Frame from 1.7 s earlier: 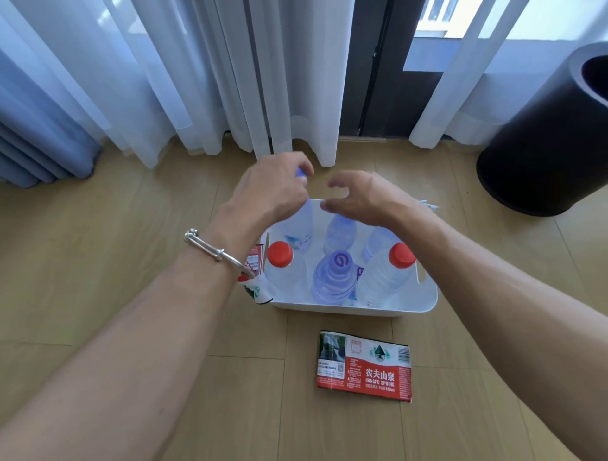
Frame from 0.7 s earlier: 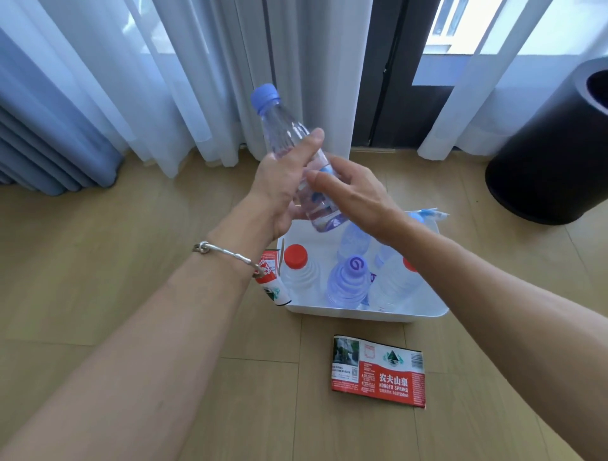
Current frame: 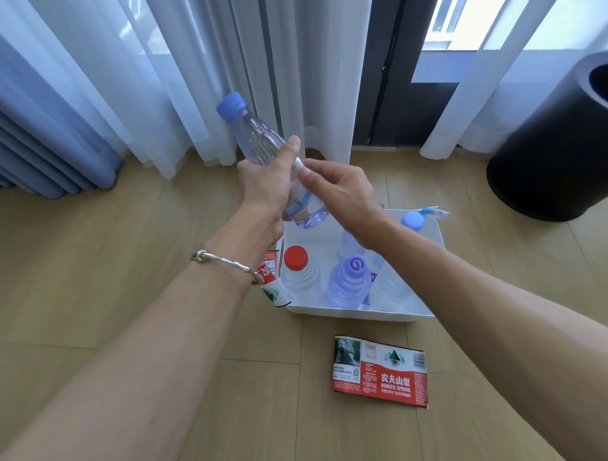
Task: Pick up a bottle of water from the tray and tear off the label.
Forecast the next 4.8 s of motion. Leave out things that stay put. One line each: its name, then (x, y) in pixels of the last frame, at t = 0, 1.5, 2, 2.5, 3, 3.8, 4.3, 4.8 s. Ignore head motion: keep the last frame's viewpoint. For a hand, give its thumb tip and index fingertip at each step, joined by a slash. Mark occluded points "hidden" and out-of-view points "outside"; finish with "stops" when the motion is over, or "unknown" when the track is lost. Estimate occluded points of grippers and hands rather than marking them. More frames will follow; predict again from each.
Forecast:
smooth blue-capped water bottle: (275, 163) (289, 160) (265, 180) (268, 165) (263, 163) (270, 178) (282, 183) (313, 207)
clear and blue bottle label: (298, 195) (321, 179) (289, 169) (325, 163) (324, 176) (316, 212) (328, 214) (328, 214)
left hand: (297, 138)/(285, 153) (299, 131)/(291, 153) (280, 143)/(271, 165) (285, 154)/(270, 148) (289, 167)/(265, 146) (294, 185)/(272, 153) (307, 194)/(287, 161) (338, 205)/(301, 170)
right hand: (300, 167)/(289, 170) (343, 159)/(325, 170) (293, 158)/(291, 175) (349, 140)/(336, 151) (329, 170)/(331, 186) (320, 239)/(325, 213) (327, 181)/(332, 194) (304, 180)/(312, 175)

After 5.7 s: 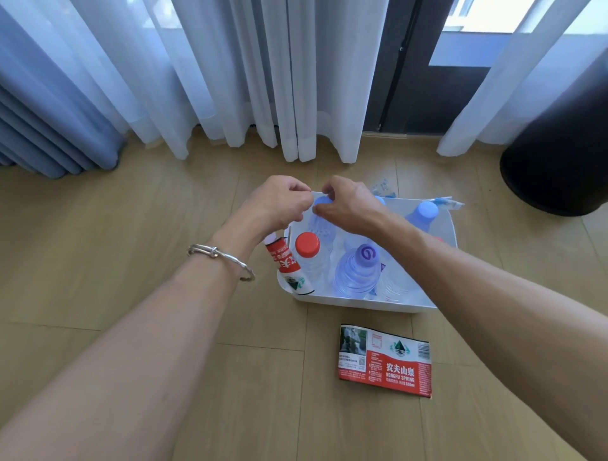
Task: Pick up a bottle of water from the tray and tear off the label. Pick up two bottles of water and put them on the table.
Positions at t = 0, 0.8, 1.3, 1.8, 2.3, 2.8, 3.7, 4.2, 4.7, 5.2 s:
red-capped water bottle: (312, 263) (312, 263) (312, 261) (312, 262) (308, 193) (312, 176) (327, 188) (344, 206) (335, 319) (310, 409)
red-capped water bottle: (401, 278) (401, 278) (415, 269) (406, 262) (467, 199) (440, 183) (402, 199) (411, 209) (395, 330) (392, 423)
left hand: (307, 199)/(315, 197) (275, 252)/(287, 258) (333, 286)/(316, 251) (329, 281)/(307, 248) (327, 205)/(317, 170) (275, 106)/(347, 151) (359, 130)/(350, 132) (371, 169)/(342, 177) (358, 295)/(337, 290) (348, 359)/(322, 345)
right hand: (316, 203)/(323, 192) (408, 221)/(402, 230) (413, 308)/(405, 272) (386, 283)/(404, 244) (435, 207)/(466, 167) (478, 95)/(407, 140) (395, 138)/(360, 153) (400, 177)/(376, 188) (385, 300)/(365, 307) (371, 353)/(357, 355)

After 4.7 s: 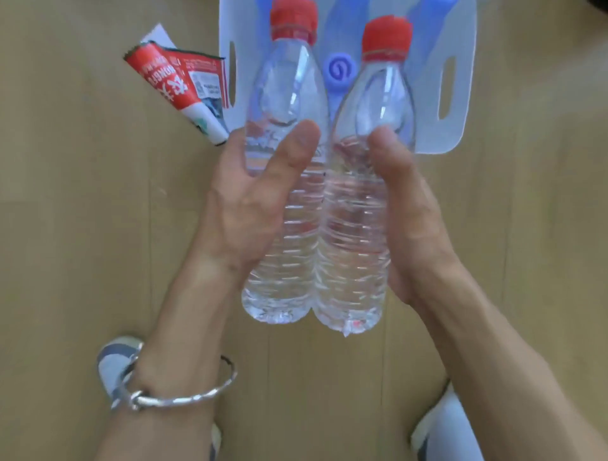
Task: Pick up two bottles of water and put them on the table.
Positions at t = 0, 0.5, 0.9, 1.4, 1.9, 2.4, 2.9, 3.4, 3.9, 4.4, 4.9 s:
red-capped water bottle: (286, 171) (233, 288) hidden hidden hidden hidden hidden hidden hidden hidden hidden
red-capped water bottle: (366, 181) (344, 310) hidden hidden hidden hidden hidden hidden hidden hidden hidden
left hand: (313, 131)/(293, 133) (271, 225)/(259, 205) unknown
right hand: (353, 134)/(331, 154) (319, 212)/(304, 216) unknown

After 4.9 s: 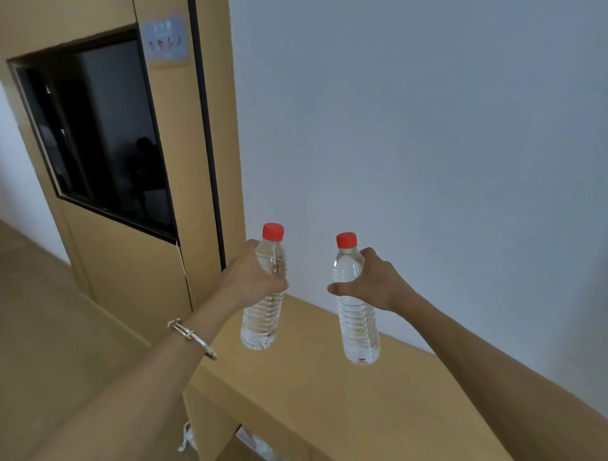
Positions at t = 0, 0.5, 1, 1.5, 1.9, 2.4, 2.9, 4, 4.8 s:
red-capped water bottle: (265, 288) (252, 266) (251, 260) (248, 253) (246, 252) (248, 254) (250, 258) (234, 250) hidden
red-capped water bottle: (354, 299) (292, 259) (278, 258) (257, 250) (248, 246) (250, 246) (252, 248) (247, 256) hidden
left hand: (287, 286)/(272, 257) (263, 266)/(259, 253) (261, 261)/(255, 252) (256, 262)/(257, 250) (252, 263)/(254, 256) (254, 265)/(258, 255) (254, 267)/(258, 262) (344, 273)/(353, 257) unknown
right hand: (328, 287)/(350, 261) (274, 261)/(289, 242) (268, 267)/(278, 254) (261, 269)/(274, 260) (257, 269)/(266, 259) (258, 268)/(271, 256) (258, 270)/(271, 263) (371, 304)/(395, 305) unknown

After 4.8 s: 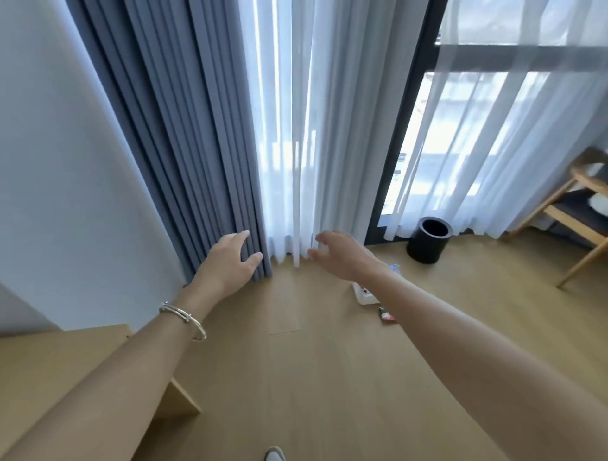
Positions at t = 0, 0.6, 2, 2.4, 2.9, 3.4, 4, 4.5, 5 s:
left hand: (259, 250)/(246, 227) (332, 216)/(324, 203) (409, 157)/(403, 152) (414, 151)/(405, 147) (416, 157)/(405, 153) (397, 185)/(386, 182) (379, 248)/(371, 245) (374, 273)/(363, 270) (371, 276)/(361, 272)
right hand: (310, 247)/(317, 235) (375, 229)/(381, 224) (449, 172)/(450, 173) (446, 163)/(446, 165) (441, 163)/(435, 163) (416, 195)/(412, 195) (399, 256)/(398, 256) (387, 284)/(385, 279) (382, 291)/(377, 281)

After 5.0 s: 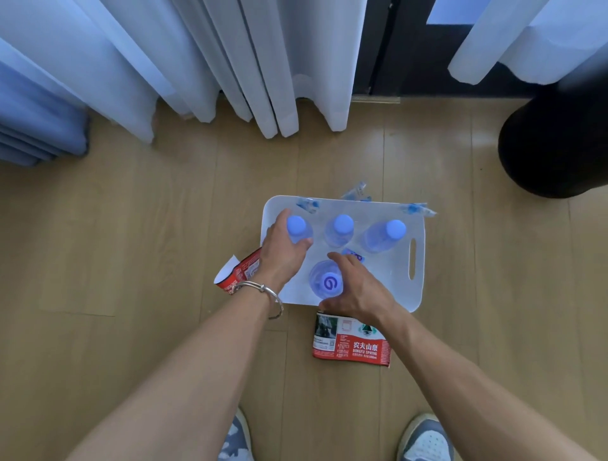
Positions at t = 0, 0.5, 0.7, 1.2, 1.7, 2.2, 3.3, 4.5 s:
smooth blue-capped water bottle: (299, 232) (289, 222) (270, 200) hidden hidden hidden hidden hidden
ribbed water bottle with purple logo cap: (328, 279) (338, 280) (345, 279) hidden hidden hidden hidden hidden
left hand: (309, 238)/(288, 210) (304, 221)/(294, 205) (298, 194)/(270, 157) unknown
right hand: (321, 304)/(329, 252) (323, 299)/(333, 258) (333, 306)/(340, 252) unknown

